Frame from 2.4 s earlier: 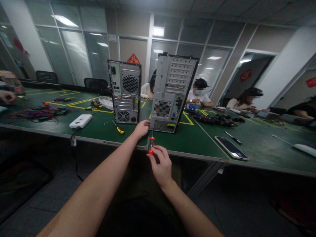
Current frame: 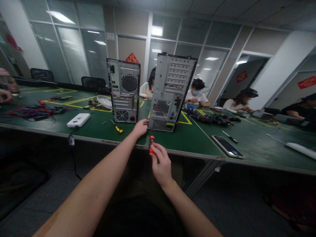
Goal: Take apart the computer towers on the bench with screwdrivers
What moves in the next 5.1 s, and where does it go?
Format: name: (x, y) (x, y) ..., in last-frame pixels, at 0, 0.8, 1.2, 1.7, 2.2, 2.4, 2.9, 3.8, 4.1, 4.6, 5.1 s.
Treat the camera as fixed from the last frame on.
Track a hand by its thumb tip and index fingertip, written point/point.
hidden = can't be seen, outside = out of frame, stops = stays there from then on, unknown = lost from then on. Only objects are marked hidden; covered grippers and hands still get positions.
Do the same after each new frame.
right hand: (154, 153)/(149, 146) (152, 152)/(151, 147) (153, 153)/(149, 146) (152, 153)/(148, 146) (152, 154)/(147, 146) (150, 153)/(150, 148) (151, 153)/(147, 145) (149, 153)/(144, 146) stops

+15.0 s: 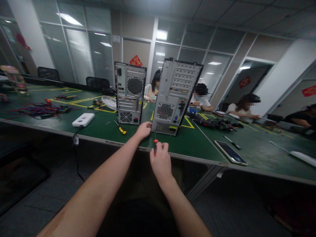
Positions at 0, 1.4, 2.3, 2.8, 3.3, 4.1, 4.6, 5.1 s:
red and black screwdriver: (156, 143) (153, 140) (154, 145) (151, 138) (151, 137) (160, 141) (160, 141) (160, 143)
left hand: (149, 130)/(154, 126) (149, 130)/(154, 126) (134, 120)/(136, 119) (132, 124)/(133, 123) unknown
right hand: (153, 149)/(155, 145) (152, 145)/(154, 142) (155, 149)/(155, 147) (153, 141)/(152, 139) (153, 140)/(152, 139) (162, 144)/(161, 143) (163, 145)/(161, 143) (162, 148)/(161, 145)

